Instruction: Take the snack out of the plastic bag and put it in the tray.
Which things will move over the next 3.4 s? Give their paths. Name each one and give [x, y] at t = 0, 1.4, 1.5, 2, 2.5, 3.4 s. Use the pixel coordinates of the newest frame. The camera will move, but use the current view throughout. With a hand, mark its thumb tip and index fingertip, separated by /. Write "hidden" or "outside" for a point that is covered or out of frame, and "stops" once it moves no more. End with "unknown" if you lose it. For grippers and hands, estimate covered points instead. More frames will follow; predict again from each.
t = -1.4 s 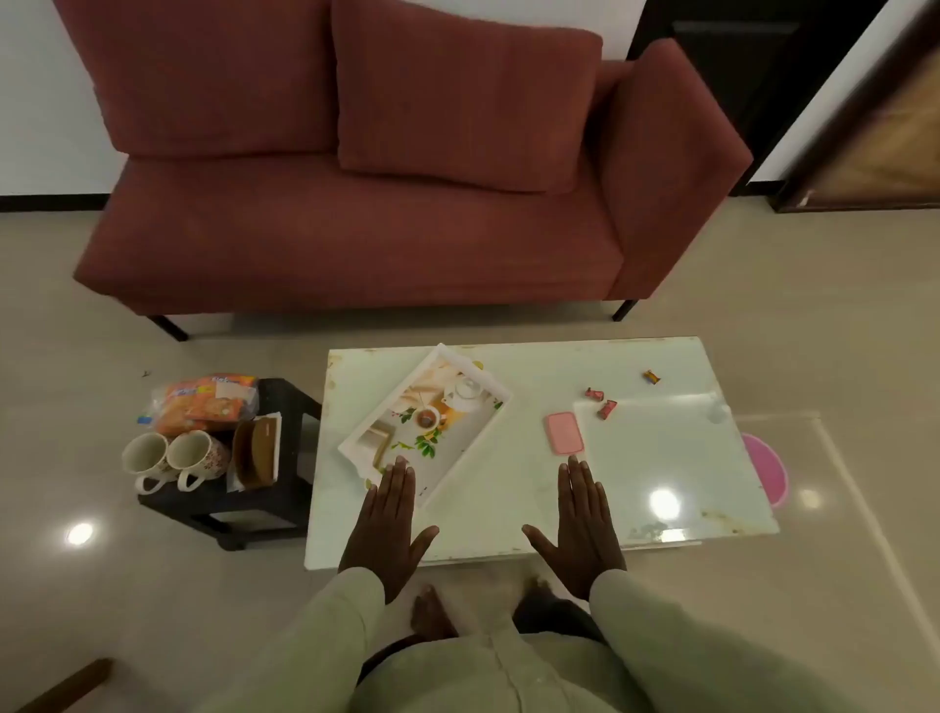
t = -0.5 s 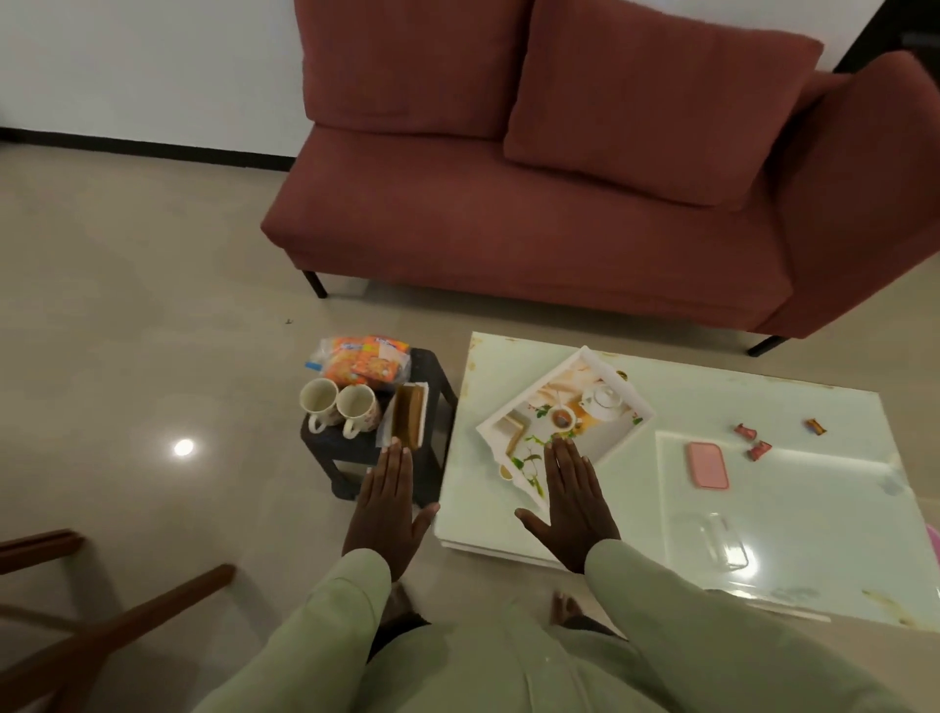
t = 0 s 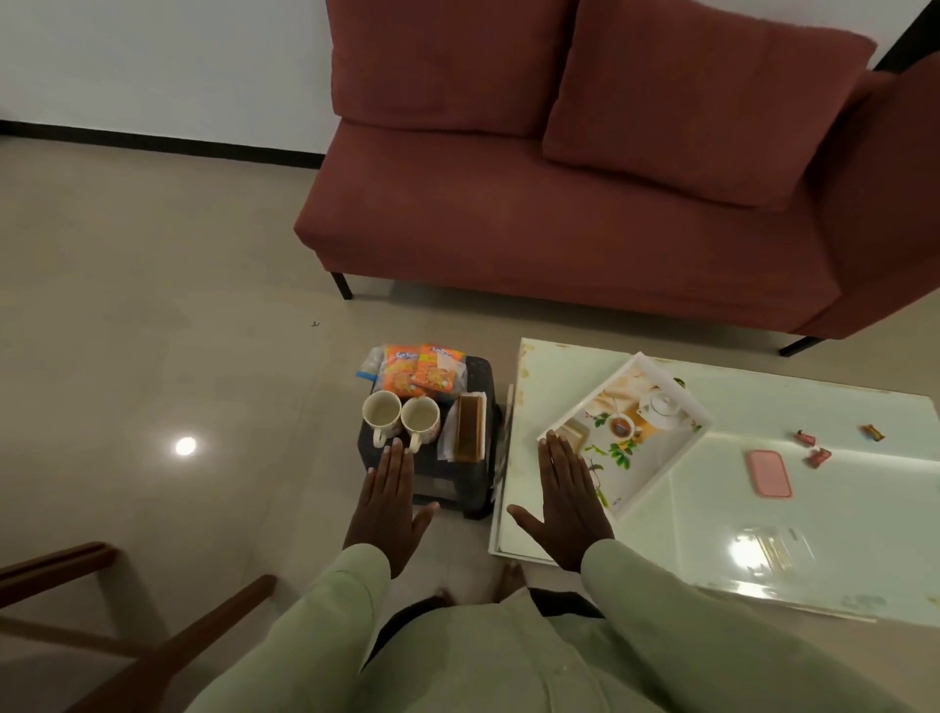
clear zip bag with blue seal: [416, 370] [417, 367] [419, 371] [407, 323] [438, 309] [702, 440]
left hand: [435, 499]/[405, 448] [387, 346]/[386, 361] [393, 349]/[389, 363] [383, 309]/[389, 309] [393, 291]/[404, 285] [605, 382]/[604, 388]
right hand: [512, 501]/[544, 443] [451, 338]/[461, 356] [444, 343]/[466, 354] [426, 320]/[454, 306] [467, 317]/[509, 303] [759, 444]/[775, 420]

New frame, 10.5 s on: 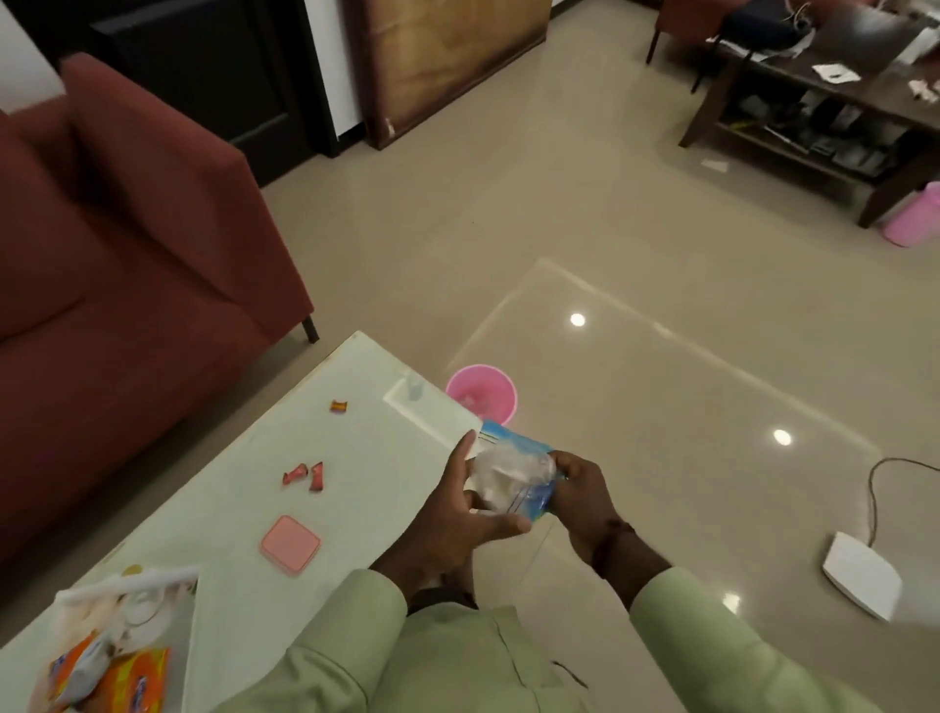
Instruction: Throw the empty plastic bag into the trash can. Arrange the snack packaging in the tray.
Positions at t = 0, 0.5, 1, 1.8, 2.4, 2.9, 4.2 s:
clear zip bag with blue seal: [510, 472] [524, 377] [502, 376] [479, 405] [479, 405] hidden hidden
left hand: [526, 513]/[481, 435] [515, 369]/[508, 370] [492, 375]/[485, 371] [507, 374]/[492, 365] [506, 379]/[463, 356] [469, 423]/[409, 427] outside
right hand: [528, 495]/[521, 474] [550, 362]/[533, 369] [515, 368]/[520, 369] [521, 379]/[524, 364] [540, 352]/[532, 303] [500, 390]/[474, 337] outside

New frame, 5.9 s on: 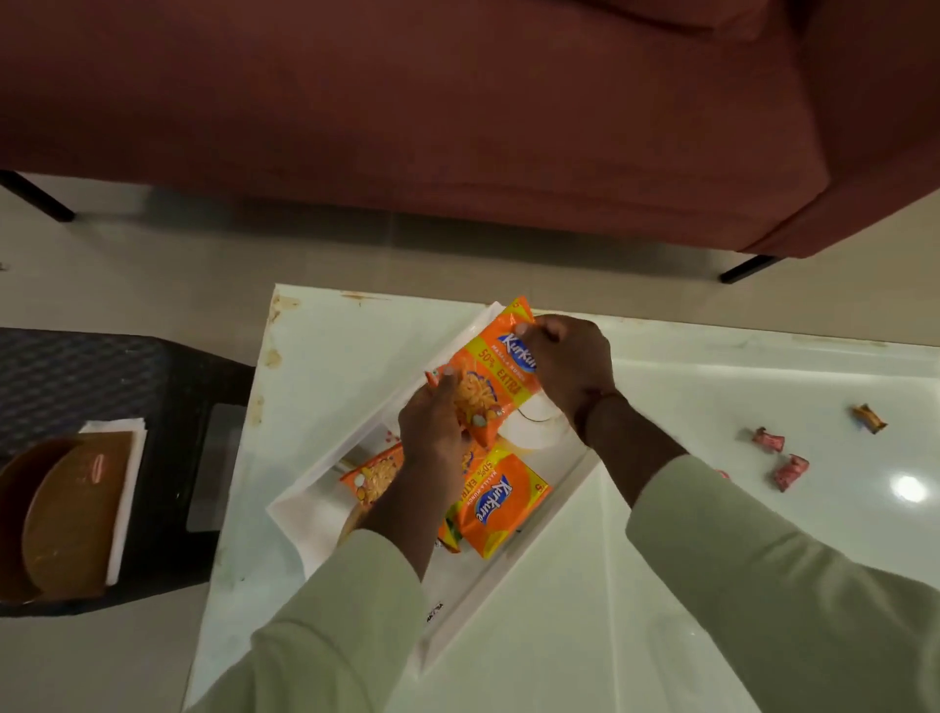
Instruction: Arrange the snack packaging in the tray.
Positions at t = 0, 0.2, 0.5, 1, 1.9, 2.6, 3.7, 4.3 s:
orange Kurkure snack packet: [493, 369] [499, 349] [512, 341] stops
orange Kurkure snack packet: [496, 495] [496, 495] [496, 495] [487, 482] [567, 408] [578, 406] stops
orange Kurkure snack packet: [382, 482] [382, 482] [382, 482] [382, 482] [382, 482] [410, 522] [493, 426] [490, 419]
left hand: [456, 368]/[458, 381] [465, 390]/[468, 389] [436, 392]/[432, 373] [438, 427]/[441, 436] [536, 439]/[533, 455] [393, 433]/[400, 435] [464, 435]/[471, 438] [443, 567]/[409, 490]
right hand: [520, 319]/[515, 335] [523, 305]/[520, 315] [547, 332]/[574, 313] [500, 511]/[491, 534] [602, 372]/[611, 378] [404, 583]/[396, 597] [495, 387]/[515, 379] [552, 535]/[624, 446]

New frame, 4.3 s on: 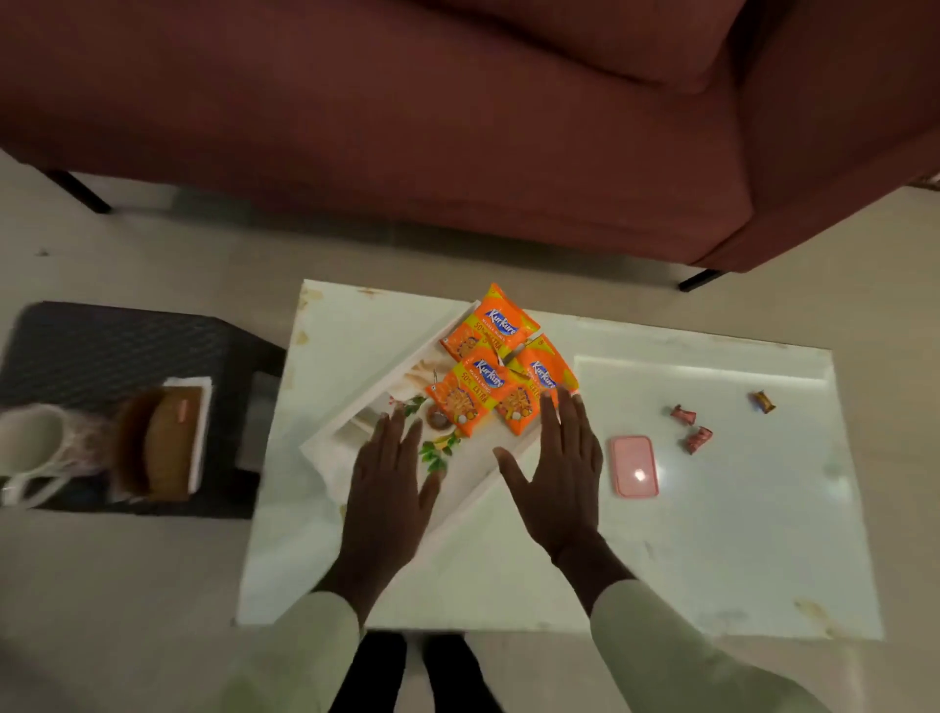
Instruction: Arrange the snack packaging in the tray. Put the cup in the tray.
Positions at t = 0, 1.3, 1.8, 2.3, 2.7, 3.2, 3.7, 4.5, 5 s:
white floral mug: hidden outside outside outside outside outside outside [378, 400] [420, 402]
white floral mug: [44, 441] [44, 441] [44, 441] [44, 441] [44, 441] [54, 436] [24, 417] [424, 450] [458, 448]
left hand: [435, 469]/[413, 422] [301, 703]/[191, 613] outside outside outside outside outside [334, 432]/[343, 449] [381, 431]/[392, 443]
right hand: [503, 448]/[550, 394] outside/[470, 578] outside/[53, 600] outside outside [17, 466]/[7, 479] outside [391, 475]/[361, 491] [429, 470]/[408, 471]

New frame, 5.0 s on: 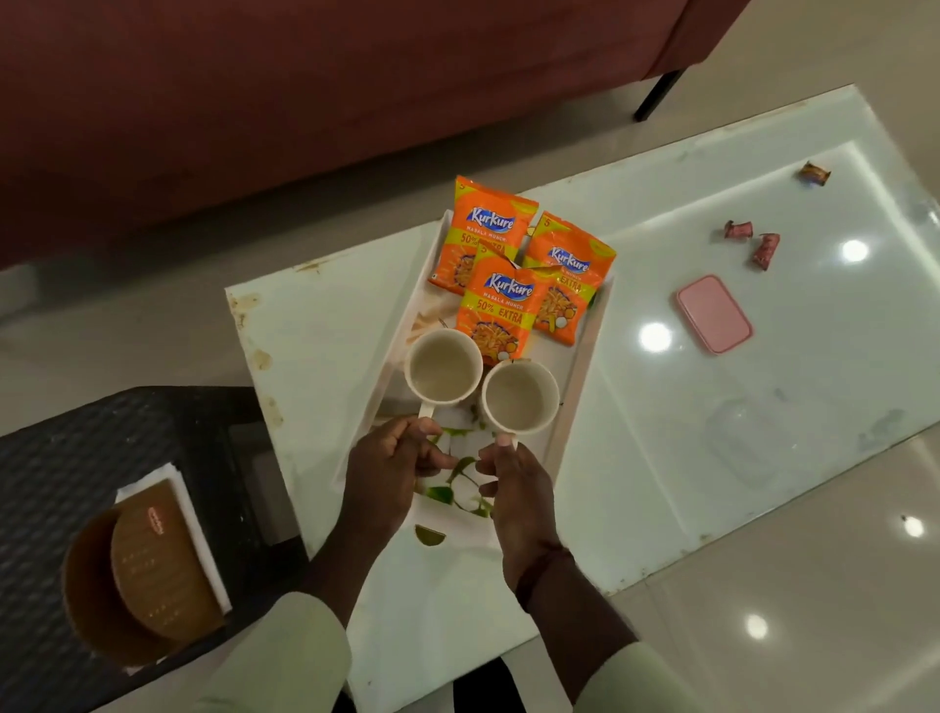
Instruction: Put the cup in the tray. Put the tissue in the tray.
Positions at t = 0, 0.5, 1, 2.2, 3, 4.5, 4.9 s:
brown wooden tissue holder: [141, 575] [141, 575] [135, 581] [397, 493] [453, 478] stops
stack of white tissues: [194, 537] [194, 537] [194, 537] [194, 537] [194, 537] [267, 566] [389, 550]
left hand: [416, 425]/[438, 433] [407, 428]/[389, 395] [11, 635]/[40, 585] [313, 509]/[329, 448] [397, 481]/[409, 437] [202, 517]/[215, 507] [339, 495]/[339, 505]
right hand: [501, 442]/[477, 457] [491, 446]/[508, 452] [114, 651]/[222, 556] [384, 565]/[417, 496] [479, 518]/[495, 468] [302, 582]/[263, 569] [430, 580]/[454, 543]

